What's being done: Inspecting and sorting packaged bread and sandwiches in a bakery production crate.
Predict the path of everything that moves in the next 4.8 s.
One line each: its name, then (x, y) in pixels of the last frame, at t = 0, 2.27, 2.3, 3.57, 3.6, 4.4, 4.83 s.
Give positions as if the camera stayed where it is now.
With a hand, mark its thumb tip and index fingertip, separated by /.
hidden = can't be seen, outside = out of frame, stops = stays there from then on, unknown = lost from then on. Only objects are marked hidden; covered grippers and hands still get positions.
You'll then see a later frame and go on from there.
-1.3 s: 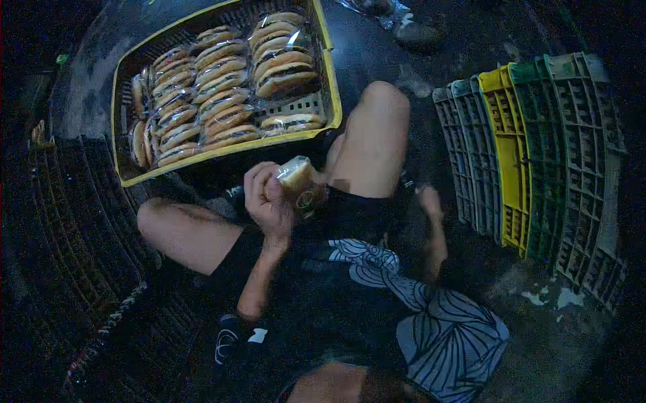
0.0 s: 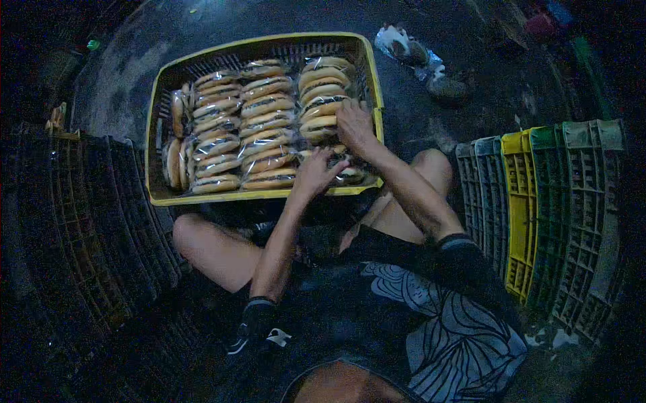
plastic-wrapped filled bun: (323, 129) (366, 262) (374, 261) (333, 169) (322, 158) (325, 146) (326, 139)
plastic-wrapped filled bun: (321, 109) (321, 109) (321, 109) (321, 109) (321, 109) (318, 146) (363, 220)
left hand: (345, 168)/(326, 146) (357, 249)/(354, 243) (359, 250)/(354, 242) (305, 151)/(308, 152) (298, 138)/(305, 140) (317, 175)/(295, 138) (315, 249)/(319, 190)
right hand: (344, 125)/(342, 115) (383, 235)/(386, 225) (399, 217)/(402, 211) (323, 172)/(324, 166) (325, 171)/(327, 166) (350, 174)/(355, 151) (403, 187)/(394, 189)

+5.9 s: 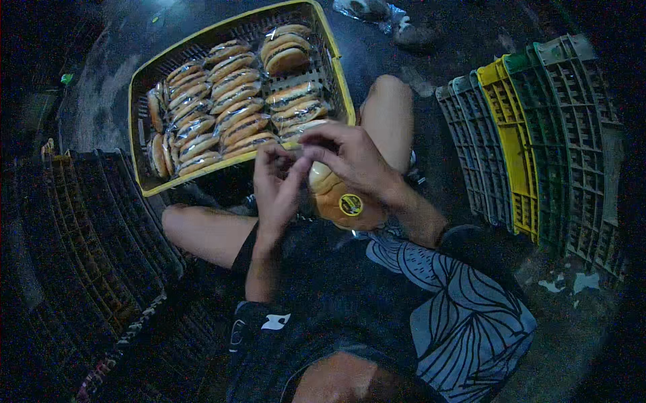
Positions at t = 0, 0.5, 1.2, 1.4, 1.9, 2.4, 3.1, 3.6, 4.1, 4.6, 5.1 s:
plastic-wrapped filled bun: (343, 196) (337, 193) (324, 131) (332, 130) (301, 117) (294, 83) (290, 77) stops
plastic-wrapped filled bun: (287, 60) (287, 60) (287, 60) (287, 60) (287, 60) (291, 57) (296, 135) (323, 168) (331, 177) (347, 186) (334, 202)
left hand: (304, 159)/(296, 148) (332, 178)/(328, 171) (318, 117)/(312, 118) (325, 122)/(312, 118) (271, 91)/(276, 96) (310, 89)/(303, 73) (285, 164)/(258, 132) (295, 167)/(300, 131) (297, 159)/(306, 145) (315, 155)/(304, 139) (328, 182)/(336, 181)
right hand: (311, 149)/(308, 142) (347, 171)/(348, 170) (438, 162)/(441, 162) (362, 117)/(349, 117) (284, 92)/(279, 93) (300, 54)/(295, 44) (330, 105)/(327, 87) (349, 129)/(340, 140) (323, 140)/(313, 126) (321, 145)/(320, 134) (342, 199)/(337, 178)

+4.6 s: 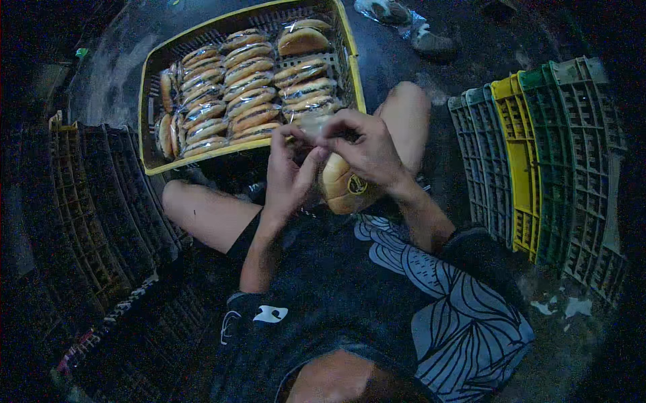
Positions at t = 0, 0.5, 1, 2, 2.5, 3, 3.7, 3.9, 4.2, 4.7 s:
plastic-wrapped filled bun: (348, 181) (336, 198) (385, 156) (343, 134) (294, 25) (289, 58) stops
plastic-wrapped filled bun: (303, 41) (303, 41) (303, 41) (303, 41) (299, 37) (294, 32) (337, 105) (315, 145) (316, 148) (332, 167)
left hand: (320, 148)/(310, 131) (330, 178)/(337, 178) (371, 173)/(363, 155) (332, 136)/(321, 122) (285, 29)/(282, 30) (324, 75)/(305, 54) (292, 141)/(278, 103) (299, 140)/(290, 99) (311, 145)/(304, 116) (307, 135)/(296, 118)
right hand: (326, 138)/(327, 127) (342, 196)/(339, 174) (418, 155)/(430, 149) (325, 122)/(321, 109) (319, 53)/(323, 43) (312, 36)/(313, 23) (352, 73)/(349, 80) (345, 104)/(330, 109) (326, 103)/(318, 97) (313, 119)/(316, 106)

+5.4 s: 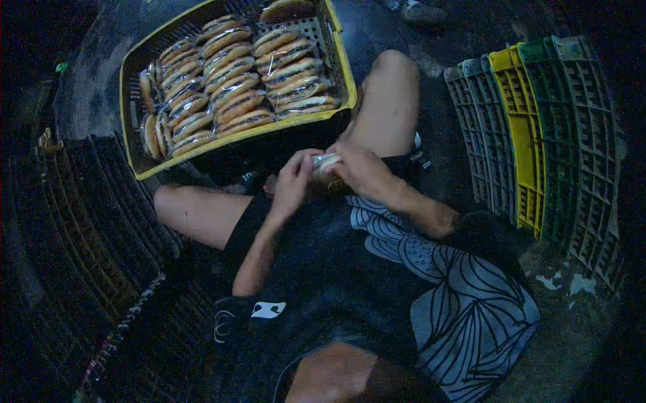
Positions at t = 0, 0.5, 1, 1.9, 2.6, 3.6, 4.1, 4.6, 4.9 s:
plastic-wrapped filled bun: (327, 171) (341, 111) (298, 115) outside hidden (267, 25) stops
plastic-wrapped filled bun: (287, 11) (287, 11) (287, 11) hidden (247, 7) (303, 146) (294, 154) (319, 160) (317, 158)
left hand: (316, 157)/(319, 154) (352, 166)/(335, 138) (311, 129)/(292, 113) (261, 6)/outside (270, 31)/(248, 20) (248, 119)/(262, 106) (259, 131)/(229, 109) (278, 127)/(272, 120) (289, 140)/(280, 128)
right hand: (328, 168)/(330, 151) (413, 149)/(420, 143) (417, 124)/(410, 122) (290, 4)/outside (279, 23)/(282, 5) (326, 94)/(323, 105) (281, 122)/(279, 111) (280, 110)/(290, 107) (292, 129)/(286, 119)

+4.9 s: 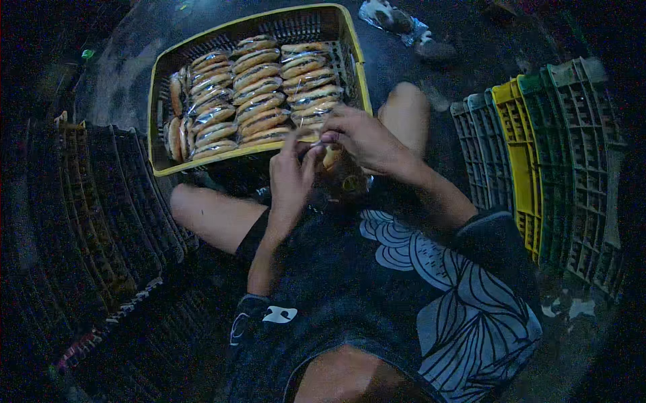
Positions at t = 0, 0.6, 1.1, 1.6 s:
plastic-wrapped filled bun: (340, 169) (374, 138) (344, 119) (349, 117)
left hand: (319, 149)/(312, 138) (370, 148)/(364, 136) (352, 154)/(335, 133) (343, 136)/(330, 121)
right hand: (324, 140)/(319, 131) (378, 143)/(388, 122) (427, 180)/(431, 178) (392, 130)/(382, 130)

